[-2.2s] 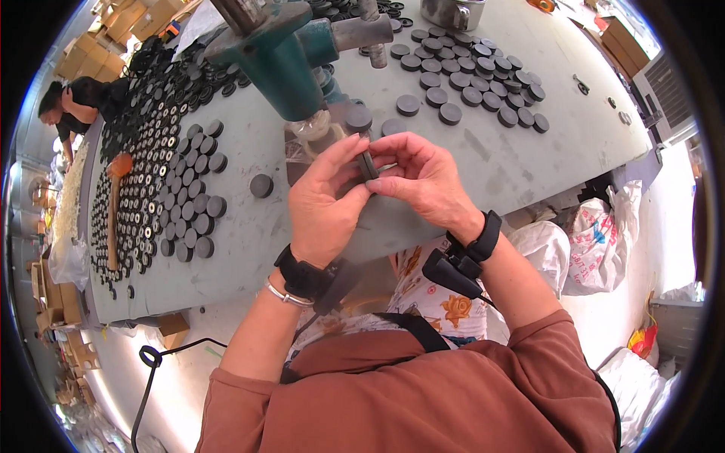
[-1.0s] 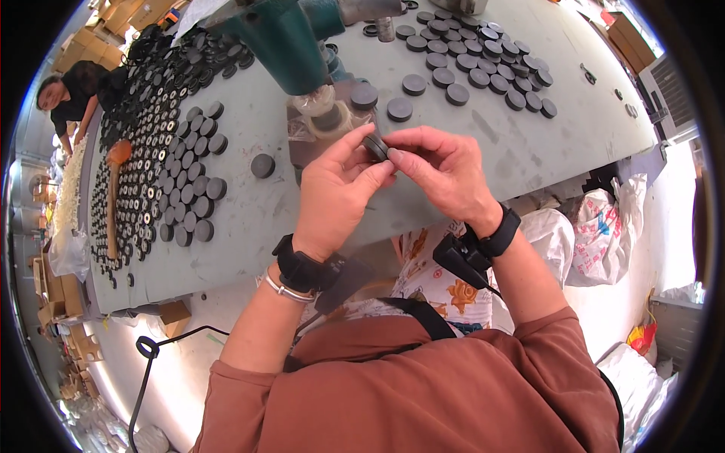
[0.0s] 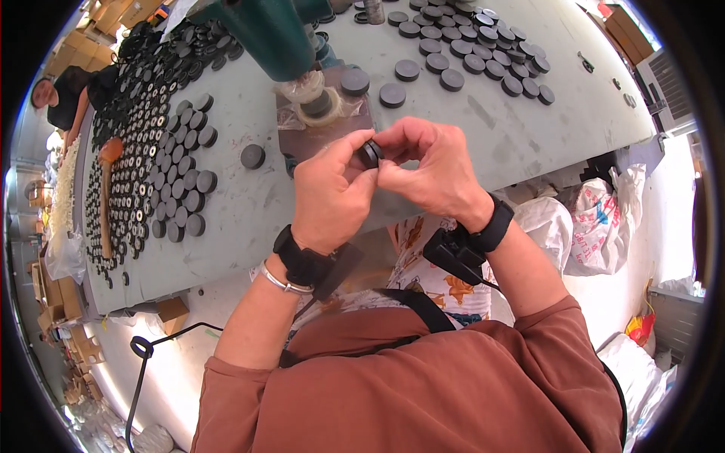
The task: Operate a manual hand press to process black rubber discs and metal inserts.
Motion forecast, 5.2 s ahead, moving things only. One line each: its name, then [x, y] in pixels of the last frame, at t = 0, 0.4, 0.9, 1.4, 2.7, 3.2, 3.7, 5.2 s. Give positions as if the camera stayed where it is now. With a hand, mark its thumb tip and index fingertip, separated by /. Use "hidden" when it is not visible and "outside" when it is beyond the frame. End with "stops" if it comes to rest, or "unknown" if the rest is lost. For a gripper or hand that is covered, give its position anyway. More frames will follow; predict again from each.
black rubber disc: [369, 154] [369, 146] [375, 148] [389, 140] [420, 58] hidden hidden hidden
black rubber disc: [253, 156] [253, 156] [253, 156] [253, 156] [278, 136] [284, 146] [291, 144] [319, 105]
black rubber disc: [316, 104] [316, 104] [316, 104] [316, 104] [316, 104] [325, 101] [386, 114] hidden
left hand: [376, 168]/[372, 136] [377, 162]/[367, 124] [383, 155]/[381, 141] [379, 153]/[384, 139] [286, 147]/[263, 111] [300, 157]/[276, 116] [301, 155]/[278, 115] [266, 169]/[230, 135]
right hand: [380, 165]/[381, 146] [394, 156]/[381, 136] [389, 170]/[382, 140] [397, 146]/[380, 131] [415, 64]/[408, 46] [319, 118]/[340, 85] [385, 137]/[381, 97] outside

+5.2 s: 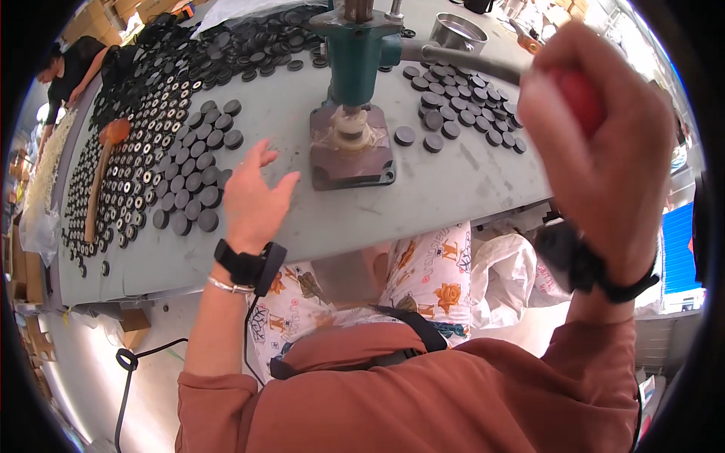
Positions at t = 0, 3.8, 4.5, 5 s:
press lever with red knob: [487, 65] hidden [414, 23] [414, 23]
black rubber disc: [351, 133] [352, 168] [368, 199] [370, 210]
left hand: [294, 178]/[265, 141] [331, 158]/[380, 178] [358, 214]/[370, 188] [367, 230]/[373, 190]

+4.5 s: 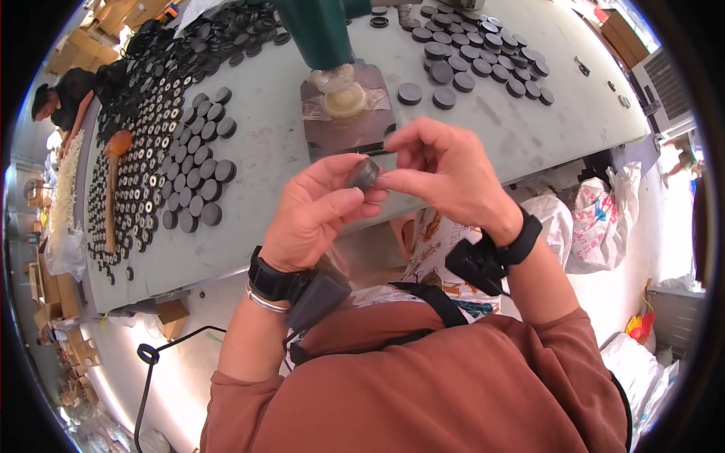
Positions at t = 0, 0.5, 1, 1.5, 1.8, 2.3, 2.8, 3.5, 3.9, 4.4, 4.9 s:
black rubber disc: [364, 174] [368, 186] [369, 185] [377, 195] [376, 194] [376, 204] [381, 205] [381, 192] [425, 145] hidden hidden
black rubber disc: [409, 93] [409, 93] [409, 93] [409, 93] [409, 93] [409, 93] [409, 93] [409, 93] [409, 93] [409, 93] [411, 57]
left hand: [354, 192]/[368, 160] [369, 209]/[371, 162] [373, 208]/[373, 165] [382, 213]/[379, 178] [382, 213]/[380, 179] [382, 221]/[380, 191] [383, 217]/[384, 192] [384, 210]/[376, 178] [365, 208]/[359, 186] [315, 230]/[317, 217] [237, 183]/[222, 174]
right hand: [387, 178]/[384, 159] [390, 197]/[379, 186] [386, 195]/[375, 185] [390, 195]/[377, 181] [395, 199]/[381, 185] [393, 206]/[382, 198] [385, 213]/[386, 200] [397, 214]/[384, 181] [421, 166]/[426, 142] [434, 77]/[448, 55] [430, 62]/[422, 46]

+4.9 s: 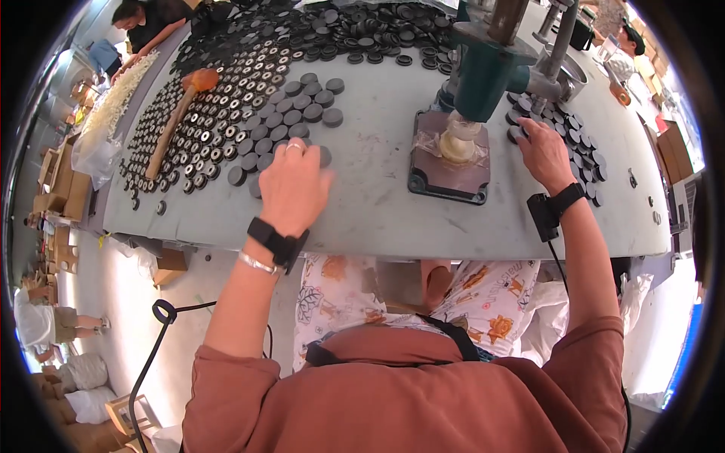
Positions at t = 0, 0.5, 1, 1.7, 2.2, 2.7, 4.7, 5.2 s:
press lever with red knob: [563, 36] [563, 36] [554, 26] [557, 34] [538, 55] [566, 80] [558, 79] [566, 90]
black rubber disc: [321, 156] [330, 180] [439, 149] [454, 139] [449, 147] [457, 143] [490, 145] [490, 145]
left hand: [326, 175]/[316, 160] [327, 197]/[316, 179] [427, 162]/[422, 142] [449, 152]/[443, 126] [447, 156]/[428, 133] [455, 152]/[435, 131] [451, 151]/[435, 113] [460, 153]/[444, 111]

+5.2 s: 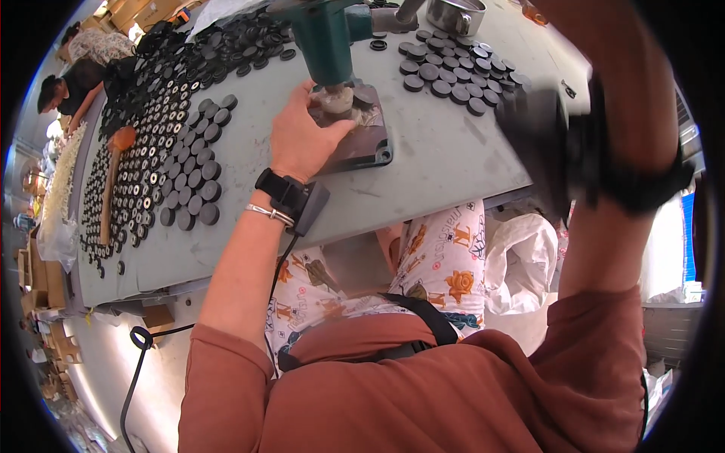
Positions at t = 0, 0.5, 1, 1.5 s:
press lever with red knob: [410, 9] [427, 95] outside hidden
black rubber disc: [331, 114] [352, 108] stops
left hand: [348, 120]/[321, 87] [275, 163]/[245, 130] [230, 133]/[213, 128] [279, 123]/[273, 109]
right hand: [480, 14]/[506, 17] [424, 189]/[437, 186] unknown

